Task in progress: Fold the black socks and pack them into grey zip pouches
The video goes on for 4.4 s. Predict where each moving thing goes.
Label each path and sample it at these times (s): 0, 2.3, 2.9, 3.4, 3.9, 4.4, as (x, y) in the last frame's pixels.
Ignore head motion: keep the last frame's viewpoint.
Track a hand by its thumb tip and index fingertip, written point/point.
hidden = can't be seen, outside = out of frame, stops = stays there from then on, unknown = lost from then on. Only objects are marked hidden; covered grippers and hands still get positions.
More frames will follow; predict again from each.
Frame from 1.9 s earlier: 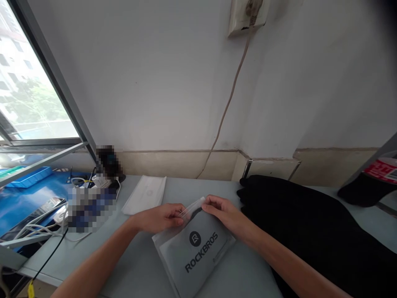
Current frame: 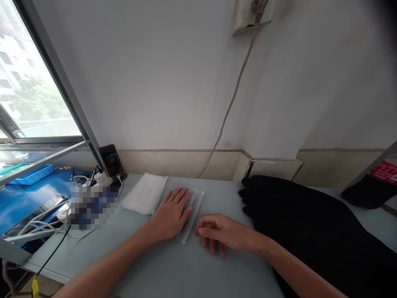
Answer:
grey ROCKBROS zip pouch: (183, 214) (167, 199) stops
black sock: (313, 230) hidden (248, 241) (206, 238) (210, 244) (219, 253)
left hand: (191, 208)/(193, 193) (205, 219)/(200, 186) (208, 167)/(207, 173) (191, 167)/(191, 169) (201, 192)/(201, 187) (196, 227)/(193, 219)

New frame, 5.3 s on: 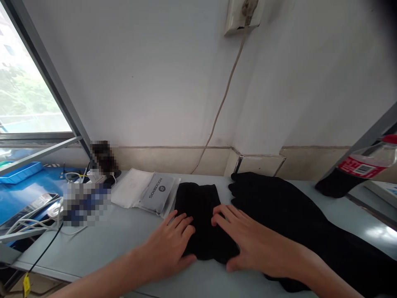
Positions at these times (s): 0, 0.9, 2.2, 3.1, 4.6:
black sock: (202, 222) (207, 225) (210, 229) (221, 232) (208, 224)
grey ROCKBROS zip pouch: (130, 188) (130, 188) (130, 188) (151, 173) (177, 186)
left hand: (196, 260)/(196, 235) (190, 222)/(191, 205) (200, 212)/(193, 193) (155, 181)/(155, 183) (183, 200)/(189, 195)
right hand: (228, 261)/(214, 233) (221, 209)/(222, 210) (205, 227)/(204, 221) (209, 210)/(202, 205) (196, 202)/(195, 199)

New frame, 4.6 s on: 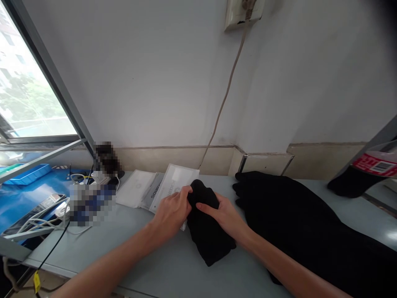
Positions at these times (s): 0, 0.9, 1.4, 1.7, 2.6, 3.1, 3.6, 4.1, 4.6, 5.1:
black sock: (210, 225) (211, 229) (205, 217) (207, 212) (208, 200) (206, 210) (204, 227) (203, 229) (205, 227) (203, 229)
grey ROCKBROS zip pouch: (176, 187) (187, 202) (178, 198) (179, 200) (189, 207) (188, 221) (188, 232) (191, 232) (199, 226) (195, 230)
left hand: (185, 200)/(191, 195) (185, 192)/(183, 183) (183, 193)/(181, 187) (185, 193)/(182, 192) (179, 183)/(186, 191) (179, 181)/(188, 188) (188, 189)/(186, 195) (191, 189)/(189, 194) (191, 193)/(194, 204) (189, 191)/(193, 203)
right hand: (197, 203)/(197, 199) (197, 204)/(192, 197) (200, 211)/(195, 193) (206, 198)/(202, 197) (206, 194)/(205, 194) (200, 215)/(194, 204) (201, 229)/(193, 216) (198, 223)/(191, 212) (200, 222)/(194, 207) (196, 220)/(187, 209)

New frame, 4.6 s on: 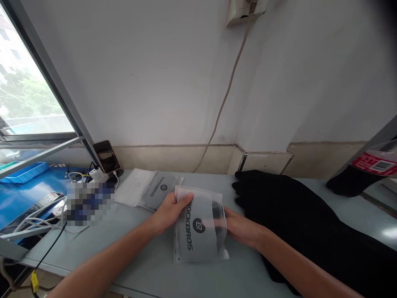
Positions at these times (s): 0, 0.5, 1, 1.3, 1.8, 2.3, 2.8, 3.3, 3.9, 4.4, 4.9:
black sock: (206, 226) (204, 229) (205, 216) (206, 221) hidden hidden hidden hidden hidden hidden hidden
grey ROCKBROS zip pouch: (200, 226) (196, 230) (199, 216) (202, 221) (190, 203) (183, 197) (198, 229) (210, 235) (205, 226) (199, 241) (205, 224)
left hand: (192, 192)/(194, 203) (190, 190)/(193, 202) (192, 195)/(197, 199) (196, 201)/(195, 204) (189, 192)/(189, 191) (181, 185)/(181, 185) (187, 211)/(188, 198) (193, 214)/(177, 216) (191, 204)/(190, 207) (196, 212)/(187, 222) (186, 200)/(174, 207)
right hand: (200, 221)/(194, 206) (196, 219)/(188, 208) (204, 208)/(196, 201) (200, 201)/(202, 210) (207, 193)/(197, 187) (200, 205)/(199, 199) (208, 202)/(209, 206) (210, 203)/(214, 209) (208, 197)/(213, 204) (204, 198)/(210, 207) (215, 186)/(219, 195)

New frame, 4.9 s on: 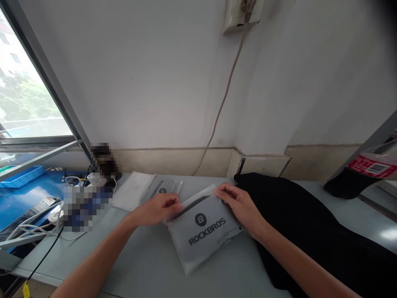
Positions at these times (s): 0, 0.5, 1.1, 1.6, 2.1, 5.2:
grey ROCKBROS zip pouch: (205, 228) (200, 185) (160, 197) (170, 207) (170, 205) (160, 191)
left hand: (186, 204)/(173, 211) (186, 192)/(190, 198) (161, 182)/(154, 179) (173, 189)/(166, 185) (179, 193)/(183, 187) (193, 212)/(200, 206)
right hand: (214, 189)/(218, 198) (230, 182)/(232, 191) (191, 225)/(190, 230) (193, 220)/(187, 202) (193, 218)/(189, 199) unknown

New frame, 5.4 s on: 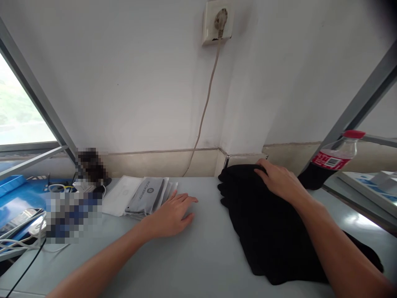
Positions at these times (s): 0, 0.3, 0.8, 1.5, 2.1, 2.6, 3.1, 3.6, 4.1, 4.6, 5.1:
black sock: (279, 219) (276, 210) (261, 209) (196, 233) (197, 226) (200, 247) (209, 253) (198, 222) (199, 210) (201, 206) (204, 208)
left hand: (195, 214)/(201, 204) (221, 195)/(208, 175) (209, 154)/(207, 163) (188, 180)/(186, 179) (180, 175)/(183, 172) (188, 220)/(189, 223) outside/(196, 243) (179, 233)/(188, 233) (194, 188)/(187, 191) (179, 178)/(180, 178) (191, 207)/(191, 195)
right hand: (257, 167)/(255, 167) (258, 160)/(253, 157) (256, 164)/(245, 165) (209, 179)/(212, 176) (212, 183)/(213, 184) (217, 228)/(222, 237) (208, 226)/(207, 221) (216, 257)/(214, 242) (210, 194)/(209, 199) (213, 192)/(214, 195) (214, 193)/(213, 193)

